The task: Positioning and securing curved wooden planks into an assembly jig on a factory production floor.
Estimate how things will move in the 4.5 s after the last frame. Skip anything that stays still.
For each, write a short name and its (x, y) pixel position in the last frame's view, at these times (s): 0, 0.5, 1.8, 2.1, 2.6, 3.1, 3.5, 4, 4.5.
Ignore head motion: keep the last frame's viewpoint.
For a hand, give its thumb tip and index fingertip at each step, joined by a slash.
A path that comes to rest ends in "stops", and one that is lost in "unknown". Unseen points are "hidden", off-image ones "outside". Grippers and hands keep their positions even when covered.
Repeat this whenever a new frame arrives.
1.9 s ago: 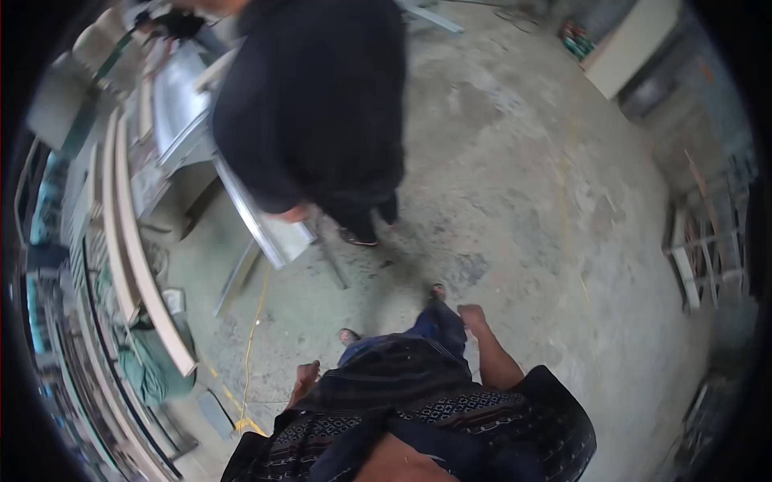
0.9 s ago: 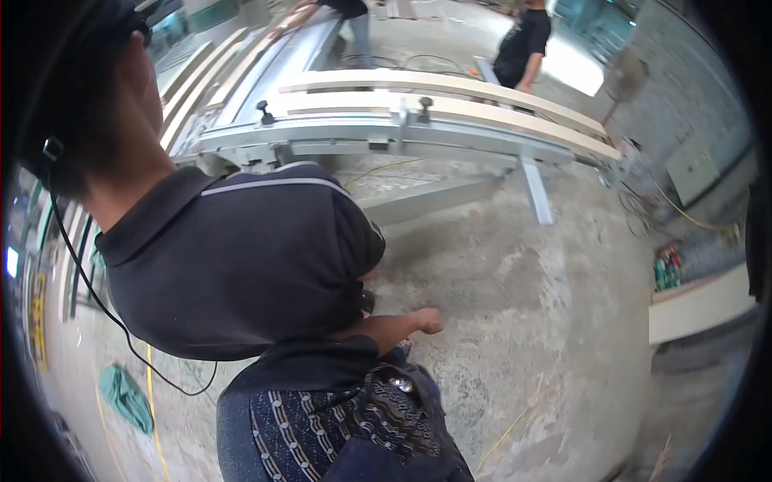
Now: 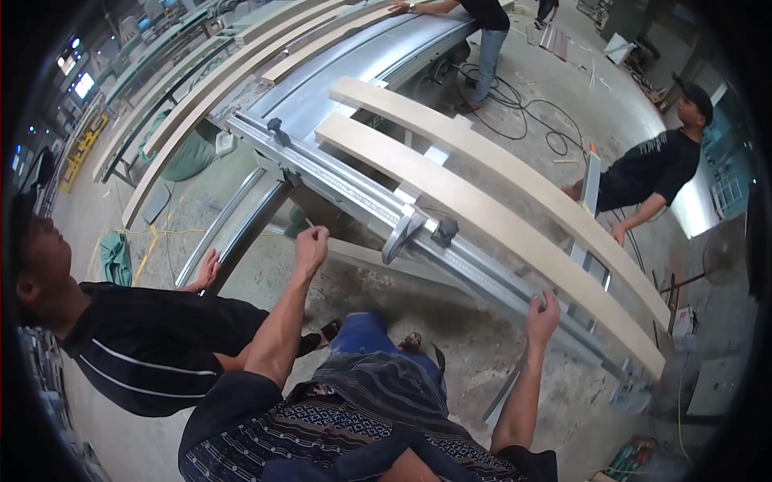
left hand: (326, 230)/(326, 234) (351, 162)/(341, 157) (341, 167)/(328, 160) (340, 167)/(329, 161) (340, 163)/(330, 161) (336, 163)/(326, 161) (340, 163)/(330, 163) (342, 165)/(333, 164) (345, 164)/(337, 165)
right hand: (535, 298)/(544, 291) (532, 292)/(549, 280) (525, 294)/(538, 277) (525, 294)/(539, 279) (522, 295)/(527, 287) (520, 291)/(528, 284) (521, 293)/(529, 283) (527, 291)/(533, 282) (562, 230)/(559, 238)

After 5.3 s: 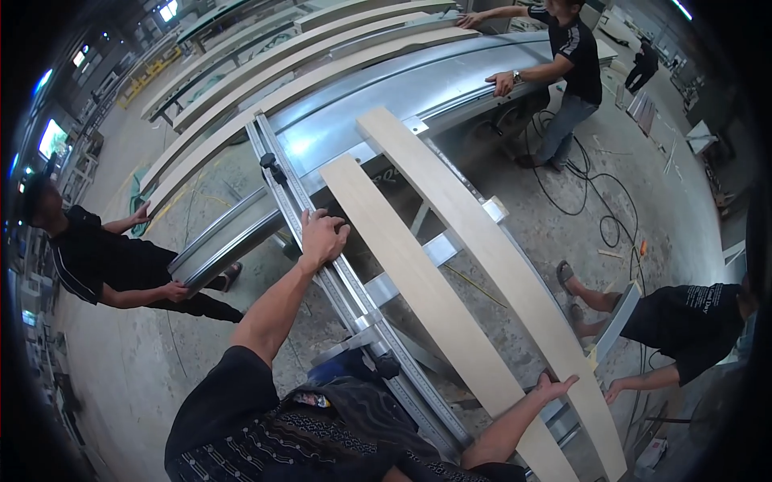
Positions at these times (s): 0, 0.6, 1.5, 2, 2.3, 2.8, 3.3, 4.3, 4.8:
long pale wooden plank: (497, 257) (498, 255) (493, 254) (503, 254) (508, 248) (468, 241) (411, 250) (386, 232) (349, 234)
right hand: (580, 374)/(576, 365) (579, 373)/(575, 364) (577, 372)/(573, 363) (580, 376)/(576, 363) (591, 389)/(590, 373) (601, 403)/(602, 373) (549, 340)/(542, 307) (503, 218)/(486, 199) (458, 183)/(445, 174)

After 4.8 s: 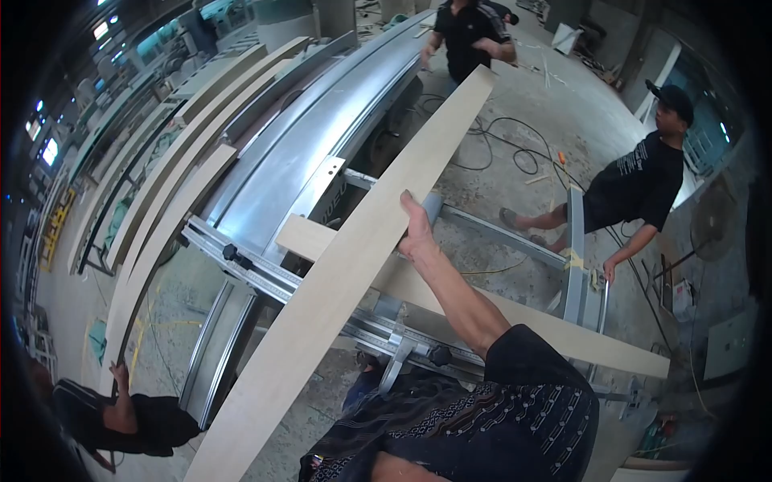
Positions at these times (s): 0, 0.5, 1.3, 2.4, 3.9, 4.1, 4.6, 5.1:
long pale wooden plank: (344, 275) (272, 298) (276, 139) (403, 103) stops
left hand: (145, 417)/(151, 408) outside (206, 249)/(223, 255) (288, 269)/(251, 278) stops
right hand: (403, 190)/(387, 189) (388, 162)/(381, 163) (384, 199)/(367, 205) (525, 313)/(532, 305) (531, 308)/(534, 308) stops

